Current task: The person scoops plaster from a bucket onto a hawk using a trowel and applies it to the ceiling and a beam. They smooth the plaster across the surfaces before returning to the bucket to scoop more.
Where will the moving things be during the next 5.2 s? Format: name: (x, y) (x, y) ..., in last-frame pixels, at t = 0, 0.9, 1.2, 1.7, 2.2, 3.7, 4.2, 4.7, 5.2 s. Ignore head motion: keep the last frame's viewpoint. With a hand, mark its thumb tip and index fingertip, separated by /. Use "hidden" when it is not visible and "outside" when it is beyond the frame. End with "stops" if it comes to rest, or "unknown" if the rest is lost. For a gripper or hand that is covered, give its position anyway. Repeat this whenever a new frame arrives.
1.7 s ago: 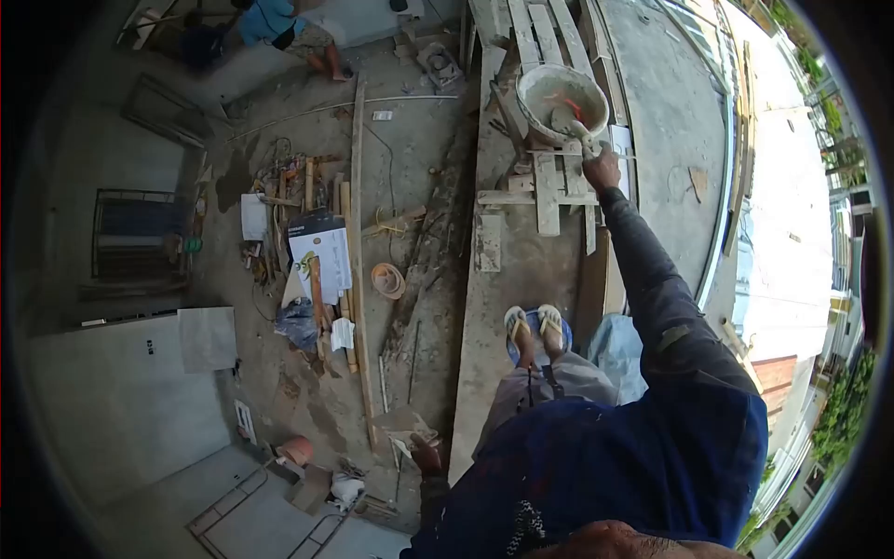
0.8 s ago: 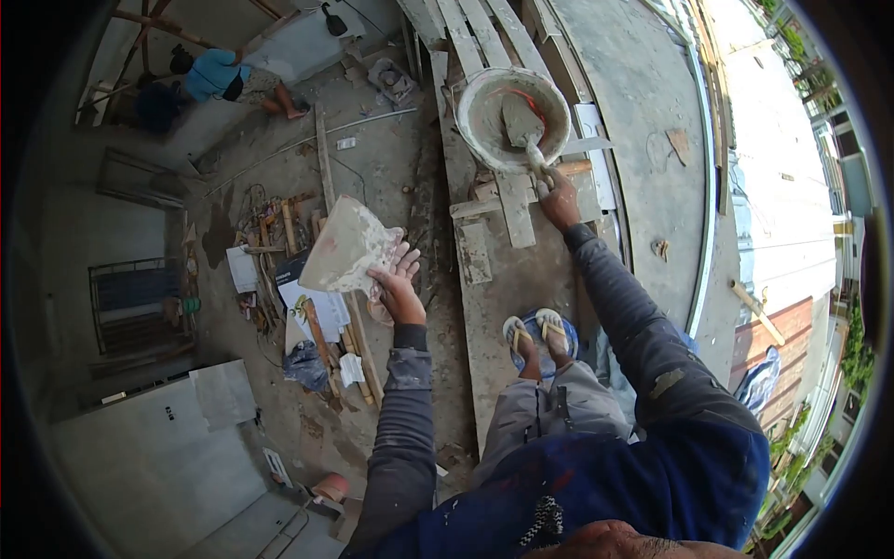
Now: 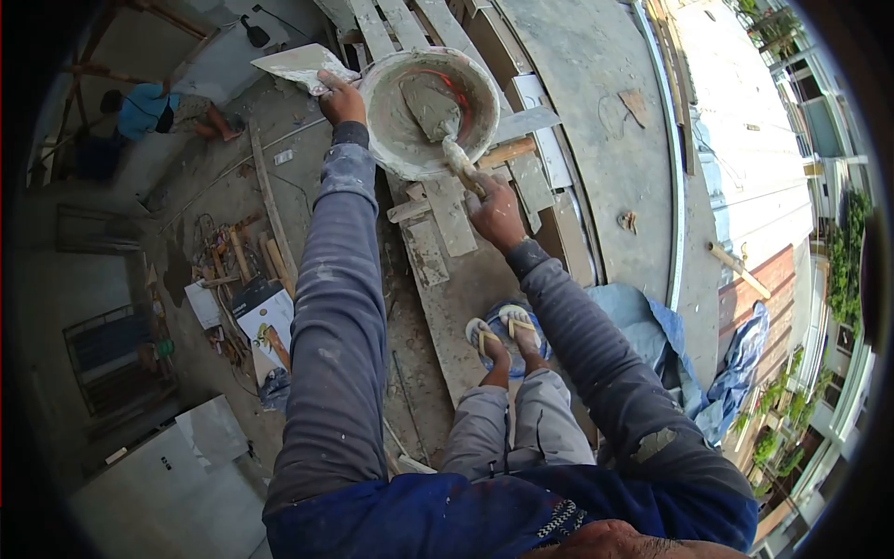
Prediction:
plaster-coated bucket: (429, 113) (411, 218) (461, 255) (469, 256) (472, 258) (486, 252) (487, 251) (486, 255) (489, 247)
pointed trowel with handle: (441, 126) (417, 231) (470, 284) (484, 241) (502, 250) (515, 285) (507, 262) (498, 271) (494, 305)
flat plaster hawk (wide spreader): (304, 67) (264, 196) (335, 221) (349, 190) (353, 186) (382, 161) (382, 163) (389, 158) (394, 151)
left hand: (321, 67)/(337, 81) (274, 225)/(307, 213) (348, 243)/(363, 235) (374, 215)/(381, 213) (374, 212)/(385, 210) (398, 188)/(397, 183) (393, 189)/(394, 182) (398, 182)/(406, 174) (405, 175)/(408, 169)
right hand: (474, 198)/(472, 174) (471, 300)/(483, 276) (512, 330)/(527, 314) (548, 284)/(516, 247) (561, 305)/(541, 272) (565, 322)/(549, 296) (561, 320)/(542, 290) (544, 325)/(532, 291) (545, 339)/(533, 326)

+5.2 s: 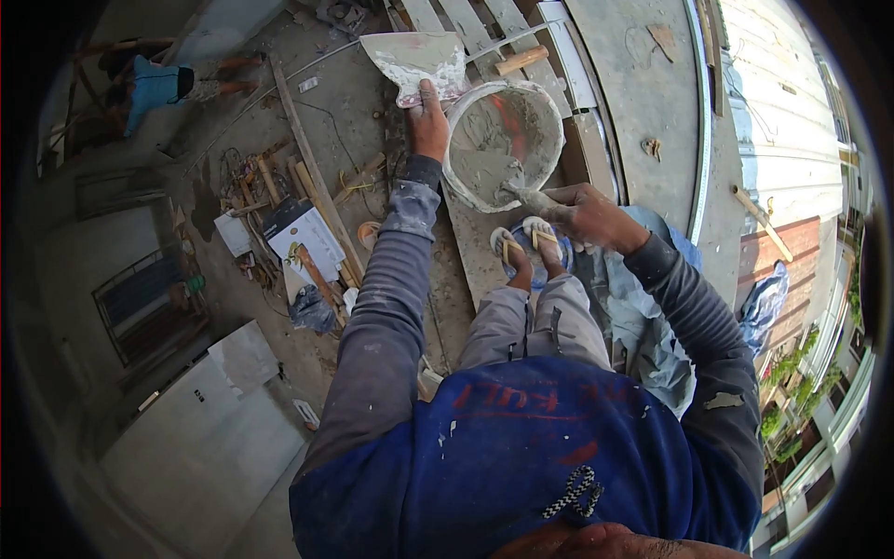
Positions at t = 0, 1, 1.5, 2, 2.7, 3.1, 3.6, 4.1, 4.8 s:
plaster-coated bucket: (503, 145) (506, 143) (511, 143) (515, 145) (524, 147) (526, 150) (521, 161) (518, 152) (497, 103)
pointed trowel with handle: (499, 180) (514, 137) (530, 171) (533, 145) (540, 138) (546, 136) (535, 151) (513, 171) (528, 120)
flat plaster hawk (wide spreader): (416, 64) (427, 53) (431, 54) (436, 52) (451, 52) (459, 54) (466, 65) (451, 61) (384, 95)
left hand: (426, 83)/(430, 80) (437, 73)/(440, 78) (445, 71)/(454, 84) (450, 71)/(461, 88) (468, 73)/(473, 86) (478, 82)/(478, 86) (476, 97)/(477, 96) (462, 93)/(463, 92) (388, 105)/(397, 102)
right hand: (548, 222)/(539, 212) (560, 197)/(541, 171) (579, 218)/(560, 189) (580, 217)/(561, 187) (577, 173)/(568, 158) (579, 160)/(576, 157) (591, 173)/(565, 153) (566, 203)/(553, 175) (589, 193)/(580, 156)

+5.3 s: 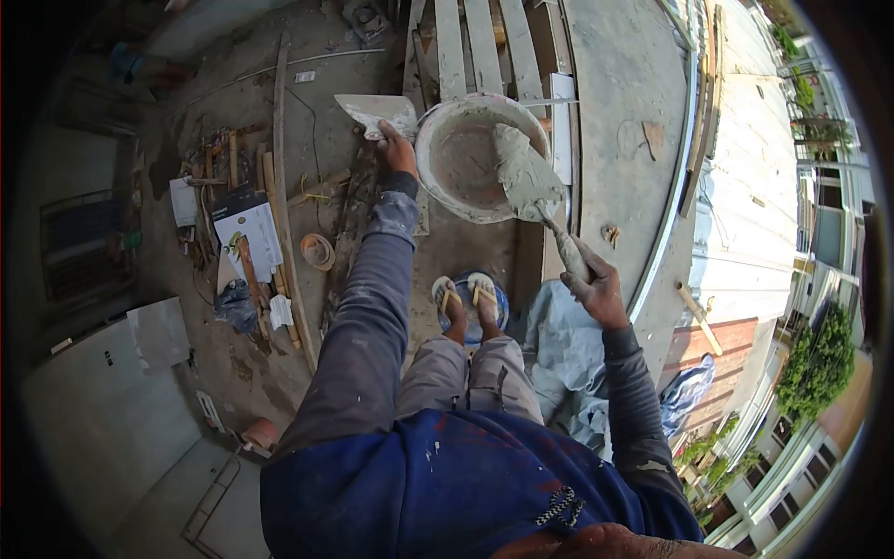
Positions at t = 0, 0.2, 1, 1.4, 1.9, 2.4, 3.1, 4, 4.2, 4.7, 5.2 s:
pointed trowel with handle: (534, 186) (536, 185) (530, 172) (537, 194) (523, 188) (485, 174) (479, 181) stops
flat plaster hawk (wide spreader): (379, 113) (364, 119) (411, 202) (347, 227) (272, 248) (240, 324) (228, 323) (231, 330) (234, 327) (297, 262) (317, 382)
left hand: (382, 118)/(387, 128) (373, 126)/(383, 137) (336, 175)/(378, 151) (258, 212)/(299, 174) (182, 256)/(228, 198) (196, 354)/(202, 315) (194, 360)/(196, 325) (190, 378)/(193, 333) (191, 374)/(194, 328) (288, 321)/(274, 293) (315, 384)/(323, 347)
right hand: (567, 275)/(572, 236) (568, 276)/(574, 241) (570, 292)/(590, 254) (573, 298)/(588, 270) (564, 284)/(577, 246) (487, 197)/(495, 209) (490, 210)/(485, 205) (515, 185)/(492, 193) (523, 193)/(511, 204) (404, 386)/(411, 314) (341, 474)/(317, 438)

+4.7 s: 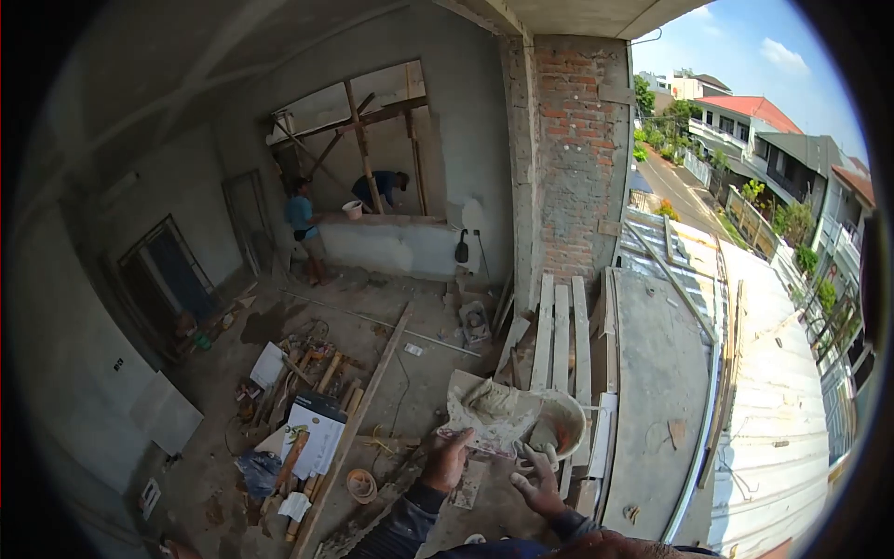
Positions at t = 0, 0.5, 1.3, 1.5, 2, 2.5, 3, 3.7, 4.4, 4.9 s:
flat plaster hawk (wide spreader): (489, 414) (533, 407) (715, 359) (766, 318) hidden hidden hidden hidden hidden hidden
left hand: (466, 438)/(466, 425) (510, 430)/(515, 422) unknown
right hand: (511, 480)/(525, 448) (522, 442)/(513, 436) (711, 381)/(707, 370) (765, 335)/(759, 314) unknown

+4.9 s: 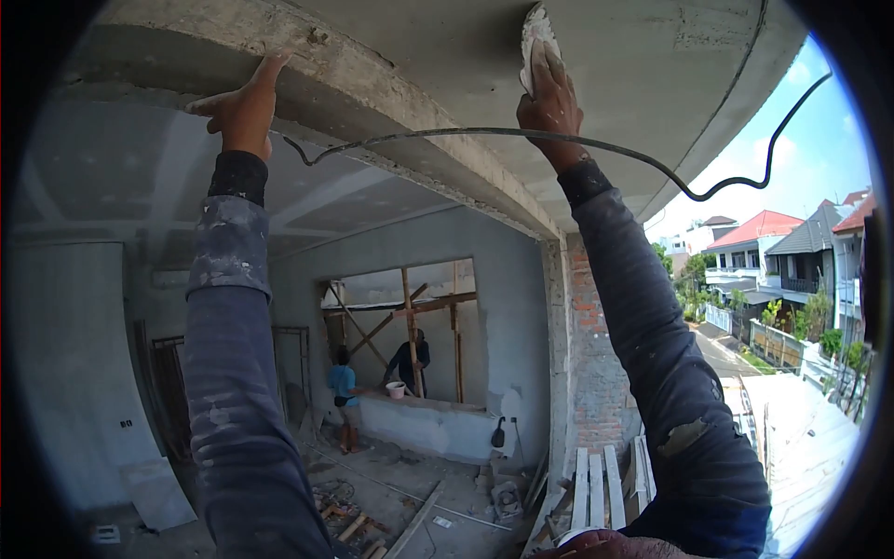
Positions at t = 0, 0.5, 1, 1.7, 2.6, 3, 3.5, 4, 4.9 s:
flat plaster hawk (wide spreader): (539, 42) (606, 20) (583, 26) outside (755, 54) (646, 45) (742, 50) (737, 63) (757, 14)
left hand: (293, 54)/(197, 118) (295, 47)/(222, 95) (287, 50)/(197, 121) (288, 53)/(195, 123) (283, 57)/(206, 117) (280, 56)/(201, 108) stops
right hand: (536, 91)/(538, 42) (598, 66)/(603, 15) (580, 79)/(589, 27) (550, 32)/outside (741, 83)/(750, 54) (658, 100)/(655, 59) (730, 84)/(736, 52) (730, 104)/(731, 72) (744, 43)/(758, 12)

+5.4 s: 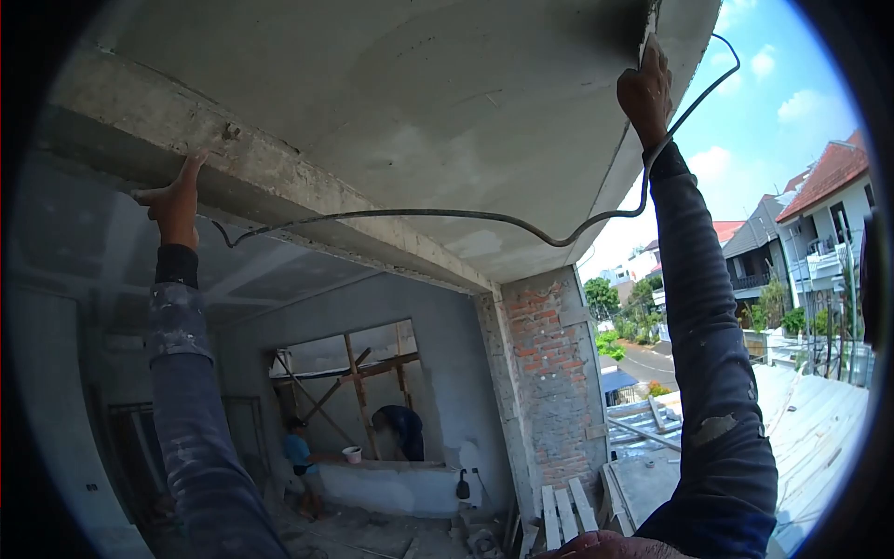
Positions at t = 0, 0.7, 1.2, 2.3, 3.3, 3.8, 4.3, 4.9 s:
flat plaster hawk (wide spreader): (651, 28) (613, 25) (598, 17) (610, 40) (643, 75) (638, 79) (630, 80) (635, 111)
right hand: (636, 76)/(649, 39) (605, 69)/(614, 28) (581, 52)/(595, 18) (581, 66)/(613, 41) (635, 112)/(638, 80) (623, 123)/(624, 93) (621, 109)/(625, 82) (637, 141)/(640, 123)

